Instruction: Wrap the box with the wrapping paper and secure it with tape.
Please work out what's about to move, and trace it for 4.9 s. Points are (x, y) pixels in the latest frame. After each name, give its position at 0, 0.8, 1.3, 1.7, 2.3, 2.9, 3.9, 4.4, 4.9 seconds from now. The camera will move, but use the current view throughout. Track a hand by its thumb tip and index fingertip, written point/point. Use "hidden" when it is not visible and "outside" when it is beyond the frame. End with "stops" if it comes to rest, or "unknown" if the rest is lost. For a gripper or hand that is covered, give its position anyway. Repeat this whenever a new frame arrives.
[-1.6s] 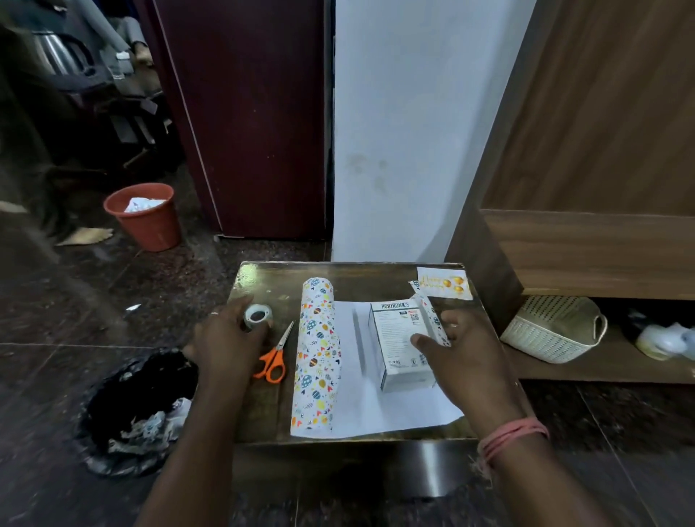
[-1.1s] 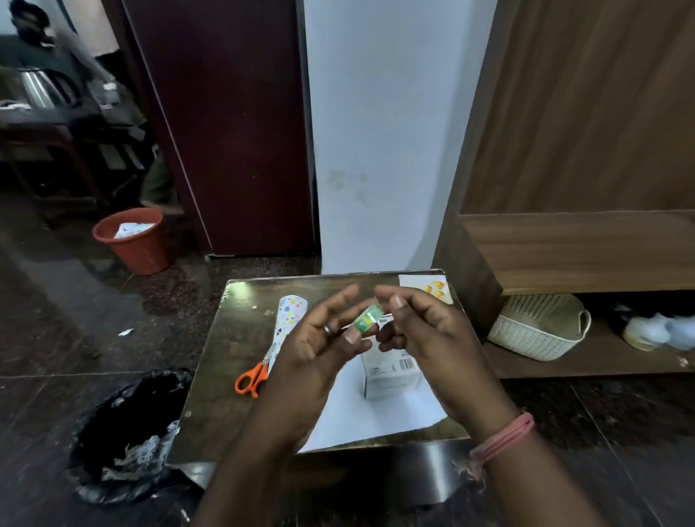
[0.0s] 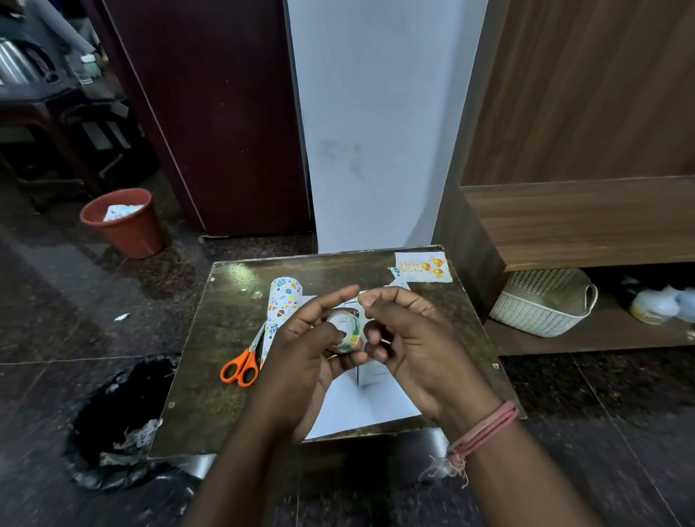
roll of clear tape with green-yellow core: (345, 330) (209, 351) (167, 387) (167, 376) (231, 326) (233, 323) (210, 324) (189, 327) (204, 327)
orange-handled scissors: (247, 359) (247, 359) (236, 335) (228, 316) (281, 348) (293, 348) (270, 319) (225, 368) (236, 370)
small piece of clear tape: hidden hidden hidden hidden hidden hidden (231, 287) (180, 284) (194, 284)
left hand: (341, 333)/(361, 293) (214, 353)/(240, 313) (164, 396)/(179, 348) (164, 370)/(182, 337) (229, 323)/(255, 303) (227, 328)/(274, 306) (209, 322)/(235, 296) (171, 325)/(194, 293) (189, 323)/(207, 293)
right hand: (362, 304)/(359, 305) (274, 302)/(269, 293) (188, 350)/(204, 359) (214, 337)/(220, 353) (261, 377)/(277, 391) (280, 371)/(284, 390) (262, 339)/(255, 356) (221, 366)/(222, 369) (206, 291)/(183, 283)

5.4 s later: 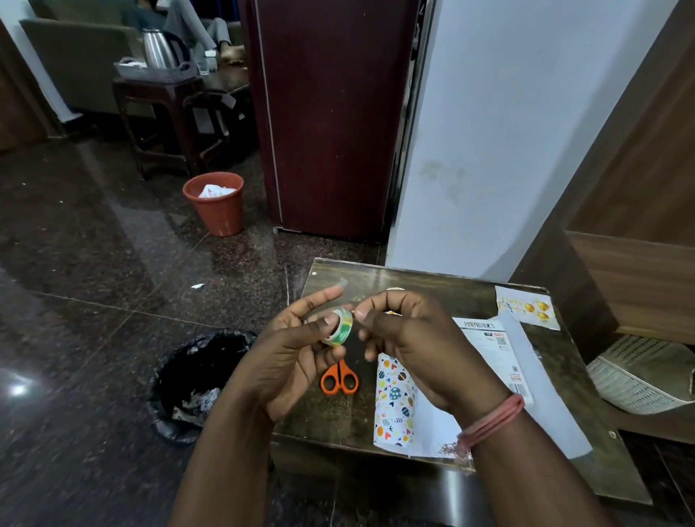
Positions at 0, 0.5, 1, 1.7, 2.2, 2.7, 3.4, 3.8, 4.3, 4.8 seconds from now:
roll of clear tape with green-yellow core: (339, 327) (335, 322) (314, 333) (320, 339) stops
colorful patterned wrapping paper: (434, 413) (434, 413) (434, 413) (494, 429) (511, 404) (507, 402) (514, 394) (520, 398) (516, 405) (503, 406)
small white product box: (491, 356) (491, 356) (491, 356) (500, 375) (492, 364) (493, 369) (486, 373) stops
small piece of clear tape: (343, 284) (330, 283) (388, 293) (480, 310) (488, 322) (493, 320) (503, 342) (499, 342) (498, 347) hidden
left hand: (342, 322)/(345, 291) (331, 317)/(332, 288) (299, 350)/(313, 303) (459, 369)/(485, 317) (476, 374)/(488, 324) (487, 371)/(492, 316) (500, 338)/(509, 349) (490, 339)/(482, 364) (483, 337)/(480, 371) (480, 331)/(469, 330)
right hand: (359, 314)/(355, 319) (364, 298)/(374, 288) (395, 299)/(386, 304) (505, 378)/(536, 382) (497, 368)/(497, 362) (515, 378)/(508, 362) (508, 369)/(512, 329) (516, 374)/(516, 345) (519, 381)/(494, 350) (516, 378)/(493, 345)

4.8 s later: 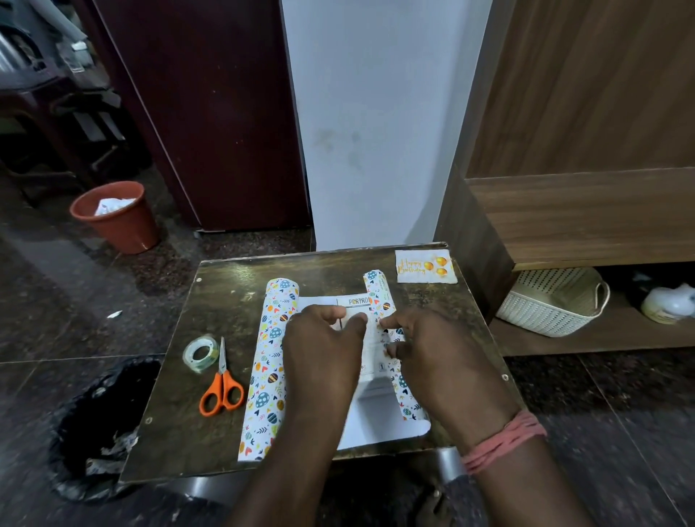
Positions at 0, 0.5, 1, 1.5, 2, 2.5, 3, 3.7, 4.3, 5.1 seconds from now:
roll of clear tape with green-yellow core: (201, 354) (201, 354) (201, 354) (206, 350) (210, 307) (299, 314) (299, 317) (293, 334) (235, 339) (146, 369)
orange-handled scissors: (221, 381) (221, 381) (221, 381) (221, 381) (221, 381) hidden hidden hidden hidden (187, 381)
colorful patterned wrapping paper: (364, 391) (336, 398) (306, 378) stops
left hand: (360, 307)/(351, 309) (353, 322)/(339, 315) (301, 297)/(309, 295) (228, 374)/(208, 323) (213, 319)/(197, 278) (293, 330)/(294, 279) (280, 316)/(302, 291) (290, 332)/(314, 286) (230, 345)/(267, 313) (151, 368)/(175, 340)
right hand: (403, 347)/(378, 318) (395, 350)/(374, 329) (432, 322)/(406, 302) (398, 298)/(387, 296) (351, 300)/(342, 298) (315, 310)/(309, 288) (320, 312)/(310, 306) (320, 302)/(319, 301) (268, 308)/(263, 301) (190, 389)/(200, 403)

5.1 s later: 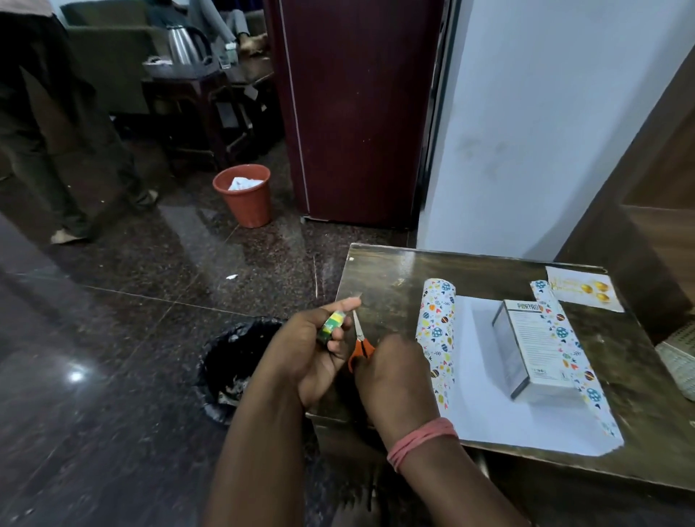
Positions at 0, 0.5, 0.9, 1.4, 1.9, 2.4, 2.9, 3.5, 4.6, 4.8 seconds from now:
roll of clear tape with green-yellow core: (332, 324) (367, 306) (395, 301) (405, 297) (405, 298) (401, 303) (394, 293) (418, 314) (421, 319) (401, 307)
orange-handled scissors: (359, 343) (431, 298) (444, 308) (448, 331) (450, 336) (451, 328) (396, 346) (395, 352) stops
small piece of clear tape: hidden hidden hidden hidden hidden (440, 289) (407, 269) (428, 285) (426, 281) (394, 278)
left hand: (338, 324)/(362, 305) (372, 306)/(395, 283) (397, 297)/(420, 283) (412, 299)/(442, 292) (412, 301)/(445, 295) (406, 301)/(440, 297) (395, 289)/(408, 275) (414, 309)/(431, 297) (416, 313)/(425, 290) (396, 305)/(397, 286)
right hand: (366, 350)/(373, 365) (424, 308)/(429, 340) (440, 326)/(435, 336) (448, 350)/(436, 365) (454, 353)/(442, 367) (451, 346)/(442, 358) (401, 357)/(399, 361) (442, 298)/(433, 283) (436, 311)/(445, 293) (457, 296)/(462, 275)

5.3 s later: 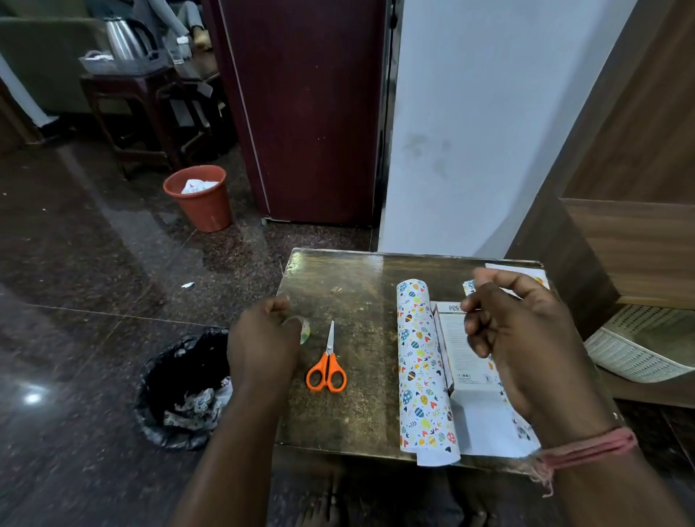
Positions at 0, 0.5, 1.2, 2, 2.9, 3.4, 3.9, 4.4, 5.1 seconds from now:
roll of clear tape with green-yellow core: (299, 330) (300, 337) (300, 337) (300, 337) (300, 337) (299, 335) (298, 333) (359, 323) (383, 334)
colorful patterned wrapping paper: (456, 369) (456, 369) (456, 369) (471, 384) (469, 393) (464, 370) stops
small piece of clear tape: (384, 285) (457, 282) (494, 321) (491, 364) (492, 373) hidden hidden hidden hidden
left hand: (296, 319)/(290, 303) (447, 304)/(458, 293) (466, 327)/(488, 325) (475, 352)/(487, 347) (489, 369)/(480, 351) (355, 315)/(361, 302) (307, 351)/(302, 315) (352, 352)/(358, 297) (386, 349)/(393, 314)
right hand: (474, 283)/(471, 279) (525, 315)/(523, 315) (502, 324)/(497, 324) (498, 371)/(524, 383) (496, 367)/(528, 368) (516, 331)/(545, 346) (448, 306)/(474, 327) (390, 320)/(385, 307) (409, 319)/(396, 325)

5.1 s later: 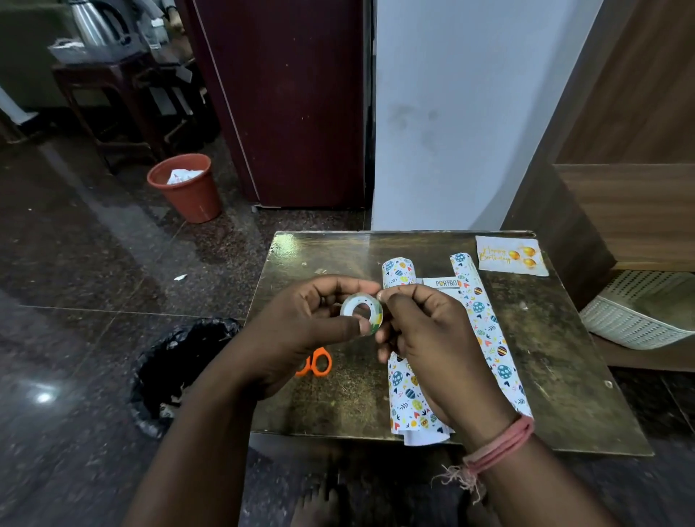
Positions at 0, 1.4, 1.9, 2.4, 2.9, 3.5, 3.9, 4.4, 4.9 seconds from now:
roll of clear tape with green-yellow core: (362, 313) (277, 313) (260, 309) (272, 296) (280, 300) (287, 306) (269, 294) (295, 297) (302, 300)
orange-handled scissors: (316, 356) (316, 356) (304, 357) (322, 317) (324, 335) (327, 326) (324, 319) (310, 346) (300, 375)
left hand: (365, 328)/(373, 292) (284, 310)/(318, 294) (274, 309)/(300, 291) (284, 302)/(312, 283) (292, 304)/(326, 288) (298, 305)/(336, 295) (280, 294)/(313, 276) (295, 296)/(309, 266) (304, 301)/(317, 269)
right hand: (390, 296)/(376, 303) (336, 301)/(338, 307) (311, 359)/(316, 359) (317, 342)/(307, 356) (318, 364)/(317, 382) (317, 347)/(320, 369) (323, 340)/(318, 359) (301, 351)/(313, 353) (301, 348)/(332, 369)

